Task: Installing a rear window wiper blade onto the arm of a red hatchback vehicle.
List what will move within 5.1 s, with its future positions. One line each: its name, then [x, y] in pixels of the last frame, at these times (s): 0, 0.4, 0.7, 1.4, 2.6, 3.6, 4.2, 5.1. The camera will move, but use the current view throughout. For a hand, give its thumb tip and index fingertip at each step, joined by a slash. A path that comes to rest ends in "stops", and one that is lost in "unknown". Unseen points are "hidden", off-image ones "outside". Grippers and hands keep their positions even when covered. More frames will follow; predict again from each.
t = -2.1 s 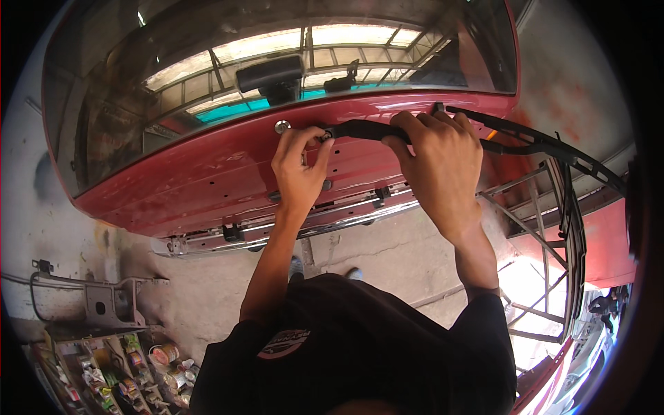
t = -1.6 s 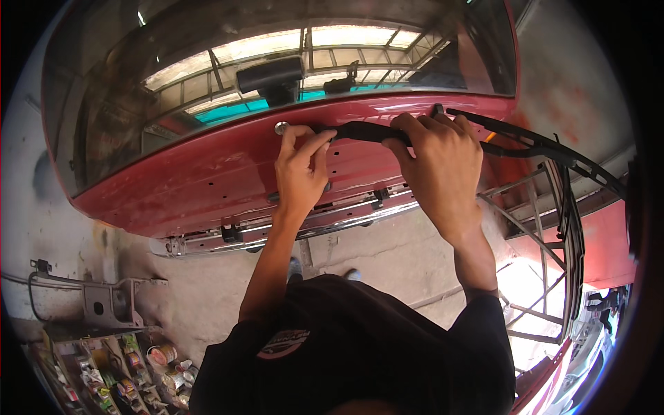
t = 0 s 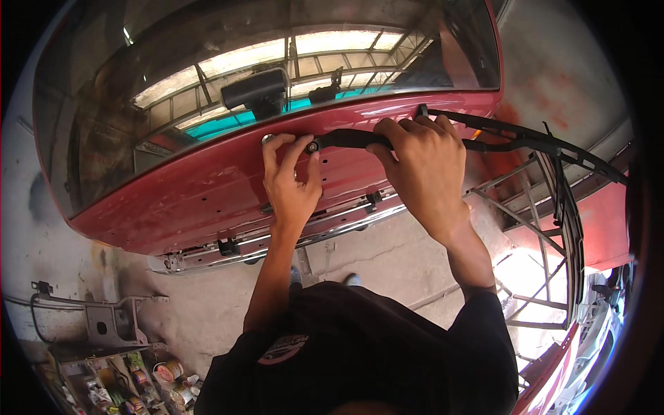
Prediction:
black wiper arm with blade: [371, 140] [372, 141] [372, 139] [373, 138] [375, 141] [373, 140] [378, 141] [386, 144]
small silver combination wrench: hidden hidden [291, 238] [309, 186] [298, 162] [325, 173] [299, 166] [305, 173]
left hand: [314, 156]/[312, 145] [312, 152]/[311, 143] [295, 205]/[296, 197] [305, 187]/[319, 193] [299, 159]/[306, 163] [321, 163]/[336, 163] [305, 162]/[315, 168] [305, 171]/[315, 178]
right hand: [381, 147]/[391, 139] [381, 145]/[392, 139] [379, 145]/[388, 135] [379, 143]/[390, 132] [385, 145]/[395, 138] [379, 145]/[392, 134] [384, 156]/[393, 137] [464, 169]/[430, 132]

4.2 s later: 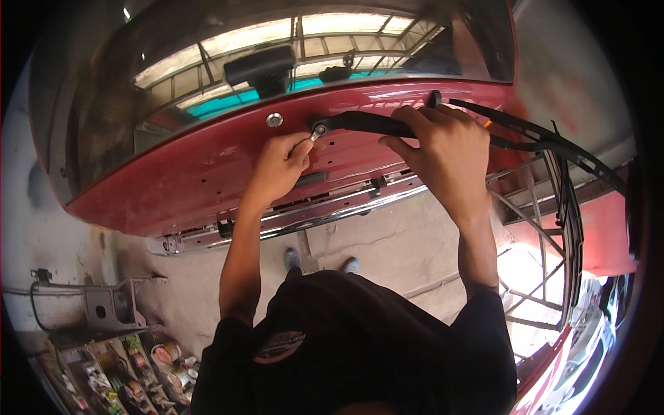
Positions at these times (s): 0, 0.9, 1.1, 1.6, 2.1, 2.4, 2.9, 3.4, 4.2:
black wiper arm with blade: [391, 127] [400, 130] [394, 129] [390, 129] [391, 130] [388, 131] [398, 119] [379, 109] [376, 113]
small silver combination wrench: [305, 147] [312, 155] [323, 151] [336, 148] [319, 148] [316, 147] [313, 145] [302, 148] [301, 147]
left hand: [312, 144]/[321, 150] [311, 153]/[321, 160] [324, 150]/[334, 157] [330, 139]/[344, 146] [321, 143]/[327, 159] [320, 145]/[323, 160] [313, 145]/[321, 159] [304, 144]/[311, 158] [303, 145]/[312, 158]
right hand: [396, 142]/[407, 123] [479, 163]/[447, 121] [478, 155]/[432, 146] [476, 155]/[430, 150] [480, 159]/[436, 158] [479, 158]/[435, 156] [471, 115]/[441, 124] [428, 88]/[414, 95] [420, 97]/[409, 103]

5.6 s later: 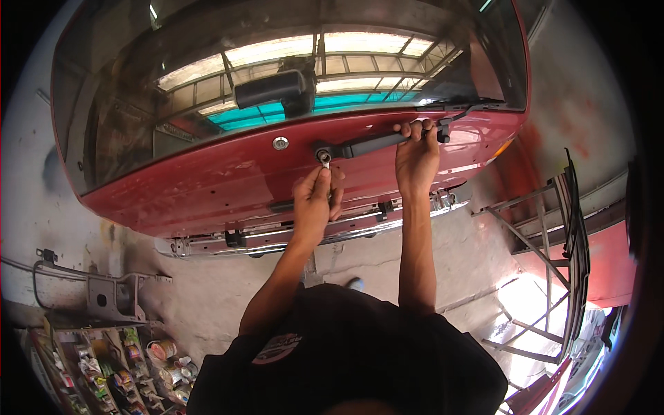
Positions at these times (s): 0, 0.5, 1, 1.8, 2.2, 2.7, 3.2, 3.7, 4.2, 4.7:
small silver combination wrench: [327, 171] [303, 162] [311, 163] [318, 167] [316, 166] [317, 166] [320, 165] [314, 165] [315, 167] [302, 160]
left hand: [324, 169]/[340, 178] [312, 159]/[312, 170] [315, 164]/[313, 171] [321, 164]/[329, 179] [320, 163]/[327, 180] [320, 163]/[327, 183] [322, 161]/[331, 182] [317, 162]/[325, 182] [317, 165]/[329, 184] [313, 155]/[307, 157]
right hand: [436, 127]/[427, 126] [435, 127]/[425, 126] [435, 126]/[426, 125] [432, 127]/[421, 130] [434, 136]/[420, 139] [432, 138]/[420, 130] [440, 132]/[426, 132] [432, 137]/[419, 135] [396, 142]/[402, 134] [396, 141]/[401, 133]

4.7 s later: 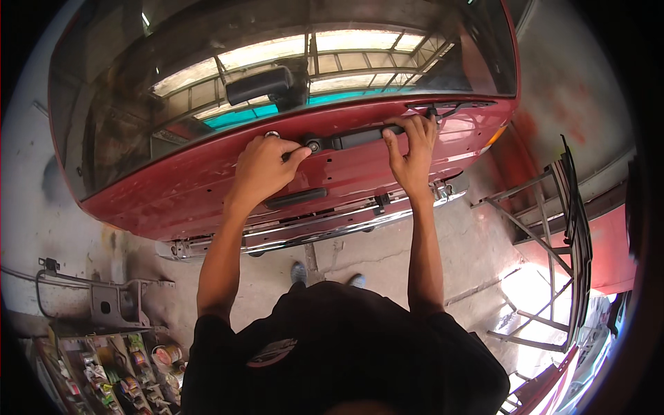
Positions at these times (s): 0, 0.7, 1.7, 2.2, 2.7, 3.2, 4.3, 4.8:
small silver combination wrench: [295, 155] [304, 158] [305, 156] [310, 155] [325, 174] [338, 162] [320, 184] [334, 176]
left hand: [305, 149]/[299, 152] [312, 154]/[312, 168] [308, 154]/[315, 170] [311, 155]/[317, 170] [319, 160]/[335, 167] [331, 157]/[347, 159] [315, 178]/[328, 179] [327, 168]/[341, 168]
right hand: [386, 132]/[391, 124] [384, 132]/[391, 124] [353, 147]/[366, 127] [355, 145]/[369, 127] [356, 146]/[368, 128] [357, 146]/[369, 128] [343, 153]/[361, 129] [349, 148]/[365, 127]

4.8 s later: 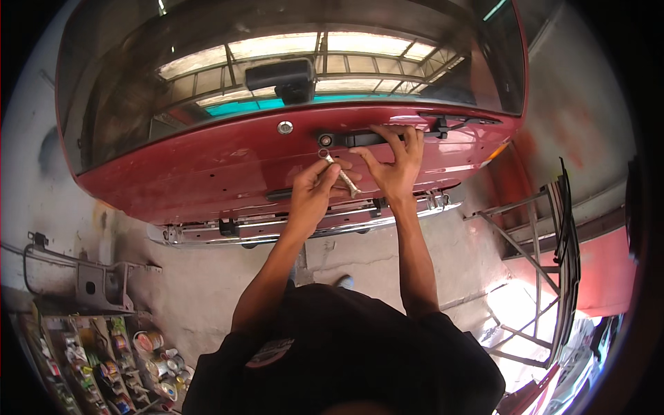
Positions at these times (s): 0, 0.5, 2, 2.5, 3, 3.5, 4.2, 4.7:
small silver combination wrench: [341, 173] [347, 162] [339, 169] [322, 155] [330, 157] [337, 168] [327, 156] [324, 156]
left hand: [335, 164]/[348, 166] [339, 153]/[355, 158] [336, 156]/[348, 166] [330, 155]/[331, 169] [332, 158]/[340, 168] [334, 153]/[347, 163] [329, 153]/[337, 167] [326, 154]/[326, 171]

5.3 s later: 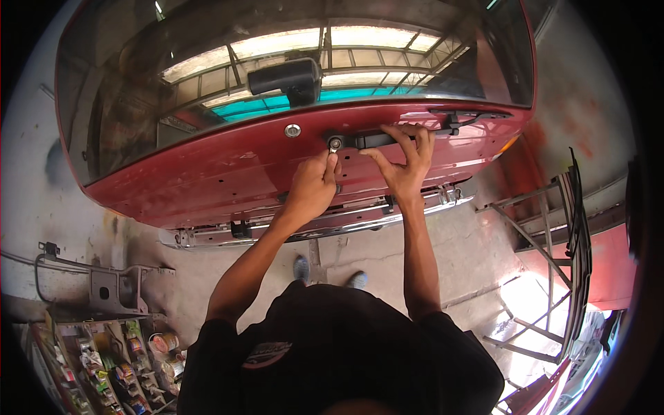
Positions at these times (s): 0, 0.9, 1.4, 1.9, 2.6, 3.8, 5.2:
small silver combination wrench: [333, 156] [327, 147] [339, 153] [351, 162] [313, 173] [329, 182] [335, 164]
left hand: [336, 154]/[331, 170] [330, 154]/[324, 167] [339, 150]/[353, 167] [339, 151]/[359, 166] [309, 170]/[324, 167] [325, 195]/[329, 178] [338, 168]/[337, 166]

